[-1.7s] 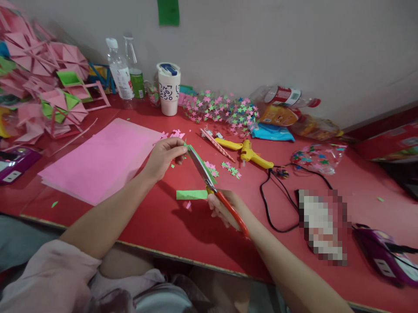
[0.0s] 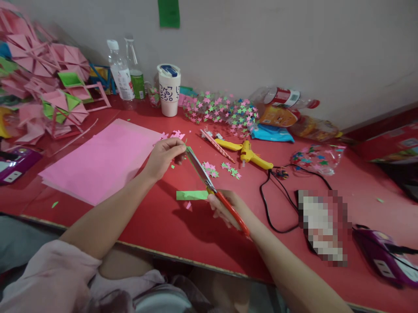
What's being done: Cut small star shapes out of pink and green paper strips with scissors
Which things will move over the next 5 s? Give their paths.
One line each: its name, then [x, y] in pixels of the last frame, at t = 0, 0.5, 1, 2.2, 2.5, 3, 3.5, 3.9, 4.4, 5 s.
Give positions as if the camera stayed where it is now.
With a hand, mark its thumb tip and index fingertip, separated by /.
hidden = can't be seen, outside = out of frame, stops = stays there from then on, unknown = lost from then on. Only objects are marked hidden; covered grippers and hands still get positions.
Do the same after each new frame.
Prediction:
scissors with red and yellow handles: [210, 186] [210, 186] [210, 186] [209, 187] [210, 186] [210, 186] [250, 163] [252, 163] [282, 165] [256, 168]
long green paper strip: [201, 167] [210, 163] [219, 155] [220, 156] [220, 156] [220, 155] [211, 163] [219, 175] [239, 158] [210, 174]
left hand: [185, 147]/[184, 153] [186, 148]/[185, 153] [191, 150]/[189, 156] [190, 152]/[188, 158] [191, 152]/[189, 159] [190, 152]/[188, 159] [194, 159]/[191, 162] [197, 162]/[194, 165] [205, 169]/[202, 173] [218, 181]/[211, 186]
right hand: [202, 194]/[214, 207] [204, 196]/[213, 207] [205, 194]/[210, 208] [203, 193]/[208, 207] [204, 194]/[209, 209] [201, 193]/[211, 208] [226, 170]/[229, 173] [228, 172]/[233, 173] [249, 166]/[257, 166] [227, 176]/[234, 174]

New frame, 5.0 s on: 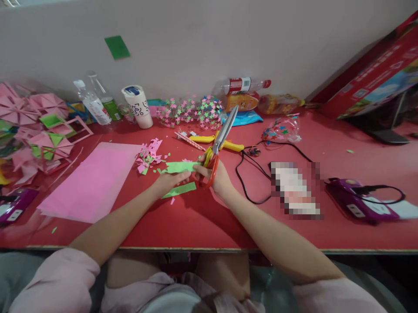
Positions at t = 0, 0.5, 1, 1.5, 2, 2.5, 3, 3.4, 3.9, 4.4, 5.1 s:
scissors with red and yellow handles: [215, 151] [206, 155] [188, 170] [185, 174] [185, 174] [184, 174] [185, 174] [184, 174] [183, 174] [180, 175] [185, 175]
long green paper strip: [181, 167] [173, 170] [147, 153] [151, 156] [151, 155] [151, 156] [150, 155] [149, 155] [153, 154] [153, 154] [148, 154]
left hand: [190, 171]/[188, 178] [183, 172]/[180, 184] [155, 148]/[160, 155] [158, 150]/[163, 164] [159, 149]/[163, 165] [158, 149]/[163, 162] [158, 149]/[162, 163] [157, 150]/[161, 163] [157, 149]/[163, 164] [156, 152]/[163, 163] [153, 149]/[158, 163]
right hand: [192, 164]/[201, 161] [185, 170]/[195, 169] [178, 180]/[194, 183] [176, 186]/[194, 189] [178, 182]/[191, 192] [177, 182]/[192, 192] [177, 182]/[192, 192] [177, 182]/[192, 191] [178, 179]/[188, 192] [174, 183]/[185, 194] [178, 182]/[191, 192]

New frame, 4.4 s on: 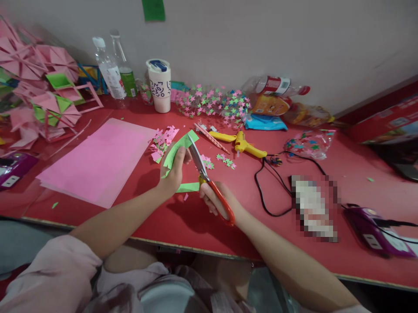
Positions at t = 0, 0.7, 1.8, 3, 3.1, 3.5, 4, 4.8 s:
long green paper strip: [180, 146] [174, 145] [180, 147] [183, 147] [182, 147] [179, 144] [170, 135] [171, 124]
left hand: [185, 144]/[188, 158] [181, 141]/[183, 157] [185, 145]/[190, 163] [188, 148]/[194, 160] [188, 147]/[193, 160] [182, 141]/[185, 158] [184, 137]/[183, 147] [179, 138]/[179, 145]

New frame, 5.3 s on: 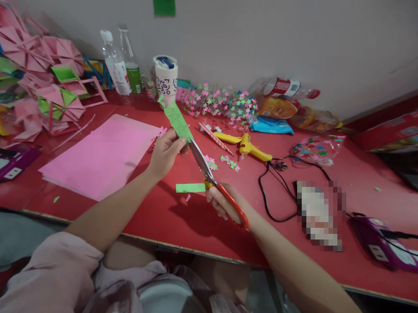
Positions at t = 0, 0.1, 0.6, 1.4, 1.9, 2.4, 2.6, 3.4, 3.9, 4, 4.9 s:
long green paper strip: [178, 122] [178, 122] [178, 121] [176, 125] [176, 140] [178, 141] [178, 143] [177, 142] [178, 125] [180, 122] [190, 121]
left hand: [185, 138]/[185, 144] [185, 139]/[185, 144] [185, 139]/[185, 144] [185, 139]/[184, 147] [185, 143]/[182, 157] [186, 145]/[181, 159] [187, 145]/[184, 159] [186, 145]/[183, 159] [182, 140]/[179, 147] [182, 136]/[180, 143] [185, 137]/[183, 142]

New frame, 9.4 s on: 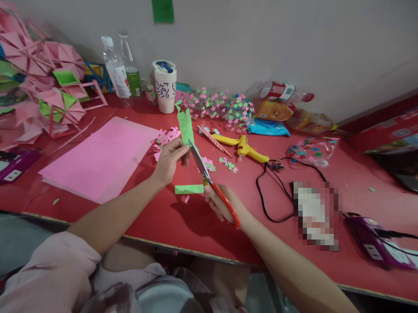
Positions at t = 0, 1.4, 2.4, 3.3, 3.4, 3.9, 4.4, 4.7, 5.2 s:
long green paper strip: [186, 128] [200, 145] [200, 149] [199, 150] [198, 151] [204, 138] stops
left hand: [189, 145]/[185, 153] [183, 141]/[180, 149] [184, 144]/[181, 150] [183, 143]/[180, 149] [181, 141]/[180, 148] [186, 143]/[184, 148] [189, 145]/[186, 151] stops

